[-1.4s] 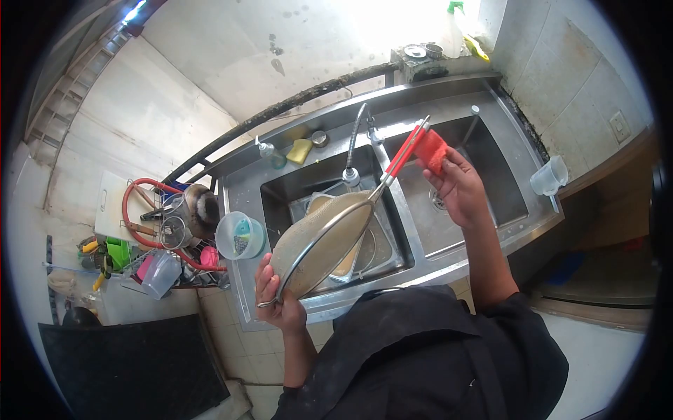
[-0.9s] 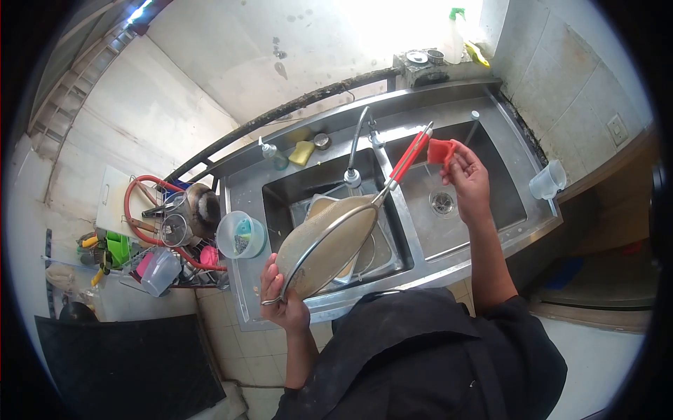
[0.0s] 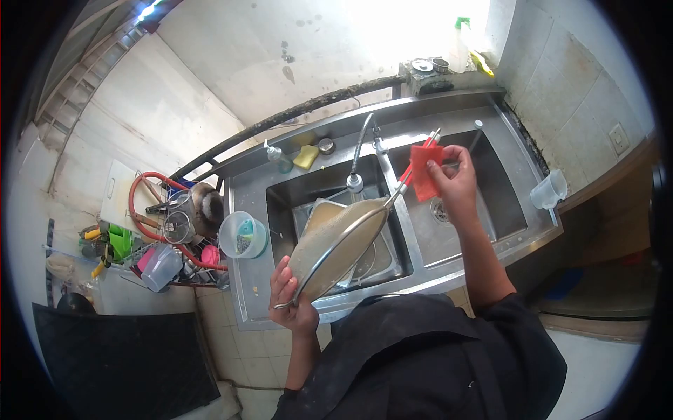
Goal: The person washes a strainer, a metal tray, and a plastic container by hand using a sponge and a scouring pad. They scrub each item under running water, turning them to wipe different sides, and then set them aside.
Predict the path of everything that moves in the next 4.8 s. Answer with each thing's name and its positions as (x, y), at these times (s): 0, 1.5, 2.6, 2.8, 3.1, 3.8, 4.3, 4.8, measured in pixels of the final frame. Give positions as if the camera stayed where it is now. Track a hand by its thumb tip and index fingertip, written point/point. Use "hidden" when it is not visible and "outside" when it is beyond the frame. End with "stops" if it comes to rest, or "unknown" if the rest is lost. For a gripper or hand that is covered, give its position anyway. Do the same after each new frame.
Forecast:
mesh strainer with red handle: (336, 246) (353, 244) (347, 248) (336, 247) (331, 243) (262, 252) (221, 242) (240, 301)
red scouring pad: (426, 171) (434, 174) (460, 146) (464, 137) (388, 185) (266, 288) (312, 256) (221, 212)
left hand: (299, 282)/(294, 276) (309, 277)/(308, 270) (301, 278)/(295, 266) (296, 261)/(281, 238) (301, 265)/(285, 235) (241, 277)/(226, 257) (205, 264)/(194, 248) (213, 301)/(212, 281)
right hand: (431, 159)/(438, 150) (433, 179)/(427, 172) (465, 143)/(454, 140) (469, 133)/(459, 130) (392, 182)/(382, 179) (273, 284)/(267, 283) (309, 257)/(311, 255) (222, 211)/(221, 206)

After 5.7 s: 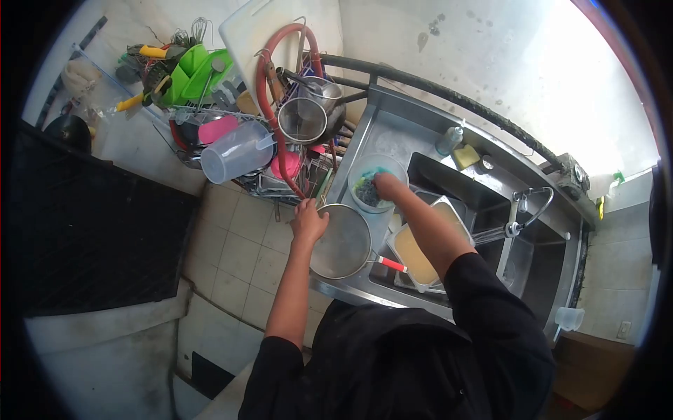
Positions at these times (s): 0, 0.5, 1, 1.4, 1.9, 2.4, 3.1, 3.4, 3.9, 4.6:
red scouring pad: hidden hidden (451, 234) (471, 244) (490, 253) (505, 260) (515, 276) (516, 278) (512, 274) (502, 255)
light green sponge: (378, 176) (380, 169) (435, 232) (489, 273) (502, 264) (508, 255) (517, 285) (518, 288) (508, 283) (499, 260)
deep metal tray: (429, 244) (429, 244) (429, 244) (429, 244) (429, 244) (429, 244) (431, 240) (419, 242) (408, 245) (418, 244)
left hand: (325, 212)/(314, 198) (316, 265)/(314, 254) (429, 218)/(429, 214) (488, 259)/(488, 260) (500, 254)/(499, 257) (497, 249)/(498, 257) (453, 265)/(446, 261) (430, 262)/(422, 258) (412, 258)/(404, 249) (440, 240)/(432, 242)
right hand: (379, 189)/(378, 187) (391, 165)/(391, 161) (455, 237)/(446, 239) (500, 270)/(489, 267) (491, 273)/(486, 271) (504, 275)/(506, 263) (518, 286)/(516, 276) (519, 289)/(515, 278) (509, 285)/(510, 276) (499, 264)/(507, 254)

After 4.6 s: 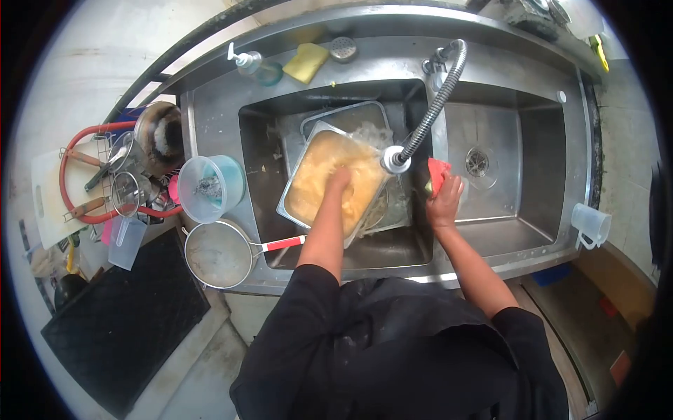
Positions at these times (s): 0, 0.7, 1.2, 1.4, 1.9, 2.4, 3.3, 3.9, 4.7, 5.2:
red scouring pad: (437, 172) (436, 172) (435, 173) (435, 172) (434, 173) (435, 172) (436, 171) (351, 205) (334, 179) (301, 251)
light green sponge: (429, 186) (428, 185) (428, 186) (428, 186) (428, 186) (428, 185) (429, 184) (359, 213) (332, 186) (400, 216)
deep metal tray: (333, 184) (331, 184) (329, 186) (331, 185) (325, 185) (338, 187) (333, 185) (337, 183) (334, 175) (338, 170)
left hand: (352, 171)/(348, 174) (366, 186)/(363, 187) (355, 207)/(352, 206) (363, 167)/(364, 169) (342, 203)/(337, 206) (331, 133)/(319, 122) (361, 179)/(357, 177) (301, 161)/(296, 164) (319, 169)/(320, 171) (346, 159)/(344, 157)
right hand: (437, 187)/(444, 169) (437, 187)/(446, 168) (440, 187)/(447, 168) (440, 187)/(447, 168) (440, 186)/(448, 169) (440, 185)/(448, 168) (439, 186)/(448, 168) (362, 214)/(356, 204) (342, 187)/(337, 175) (321, 250)/(314, 243)

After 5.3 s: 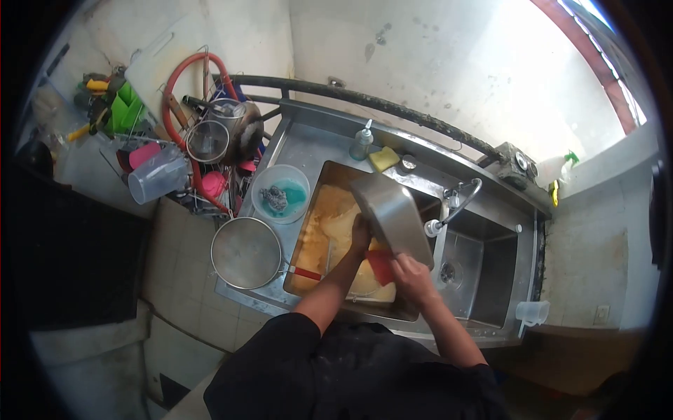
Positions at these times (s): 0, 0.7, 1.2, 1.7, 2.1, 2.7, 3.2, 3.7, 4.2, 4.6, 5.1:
red scouring pad: (381, 266) (517, 290) (474, 282) (456, 265) stops
light green sponge: (438, 264) (508, 296) (471, 287) (455, 272) stops
deep metal tray: (392, 223) (495, 266) (449, 281) (434, 263) (423, 260) (425, 261) (429, 255) (425, 255) (426, 255) (424, 255) (436, 261)
left hand: (373, 220)/(374, 221) (474, 245)/(477, 241) (424, 267)/(423, 265) (420, 260)/(421, 246) (414, 259)/(407, 249) (424, 267)/(419, 262) (431, 267)/(418, 242) (407, 283)/(395, 276) (422, 249)/(418, 238) (407, 263)/(399, 246) (429, 294)/(409, 292)
right hand: (399, 269)/(396, 261) (513, 297)/(520, 289) (475, 288)/(475, 281) (461, 271)/(461, 262) stops

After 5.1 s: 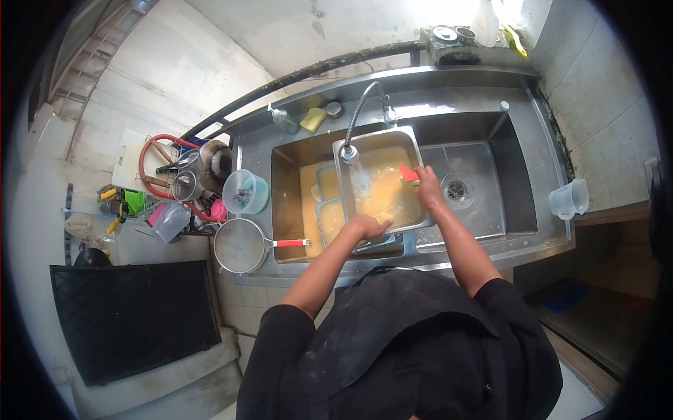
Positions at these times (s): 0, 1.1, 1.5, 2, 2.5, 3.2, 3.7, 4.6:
light green sponge: (412, 183) hidden hidden hidden hidden hidden (435, 251) (383, 243)
deep metal tray: (384, 184) (471, 198) (451, 147) (458, 135) (482, 130) (436, 193) (407, 217) (418, 212)
left hand: (390, 221)/(376, 226) (468, 150)/(458, 146) (407, 75)/(411, 84) (387, 102)/(398, 104) (435, 141)/(449, 140) (374, 163)/(408, 170) (366, 218)/(372, 212) (375, 203)/(372, 206)
right hand: (420, 179)/(416, 170) (513, 160)/(495, 161) (522, 183)/(504, 157) (539, 170)/(512, 147) (480, 180)/(487, 159) (452, 243)/(457, 238) (431, 257)/(436, 243) (383, 234)/(381, 228)

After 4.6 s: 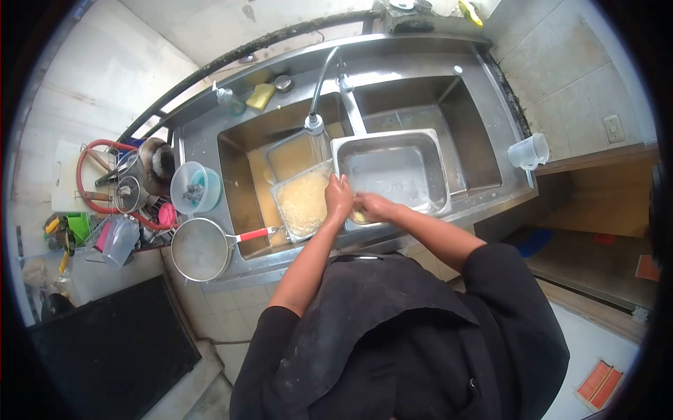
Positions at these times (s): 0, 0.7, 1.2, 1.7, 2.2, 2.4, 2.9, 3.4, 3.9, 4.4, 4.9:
red scouring pad: hidden (475, 162) (495, 142) (508, 128) (459, 116) (483, 101) (454, 88) (462, 95) (496, 142) (522, 191) (519, 290)
light green sponge: (359, 214) (471, 159) (495, 148) (509, 141) (473, 114) (493, 105) (464, 85) (494, 132) (514, 173) (526, 206) (516, 302)
deep metal tray: (391, 176) (420, 145) (430, 103) (419, 95) (430, 122) (422, 121) (415, 132) (414, 131) (452, 101) (478, 146) (506, 107)
left hand: (345, 173)/(342, 177) (354, 95)/(357, 102) (351, 48)/(383, 63) (346, 84)/(367, 88) (384, 96)/(399, 111) (372, 98)/(388, 120) (373, 108)/(373, 132) (379, 108)/(377, 133) (429, 104)/(420, 114) (490, 134)/(465, 132) (520, 132)/(511, 125)
right hand: (357, 205)/(353, 199) (477, 180)/(470, 163) (539, 99)/(518, 90) (504, 128)/(497, 122) (460, 125)/(474, 109) (482, 108)/(489, 96) (462, 92)/(458, 76) (467, 100)/(454, 95) (428, 147)/(417, 145) (529, 190)/(518, 187) (523, 290)/(517, 282)

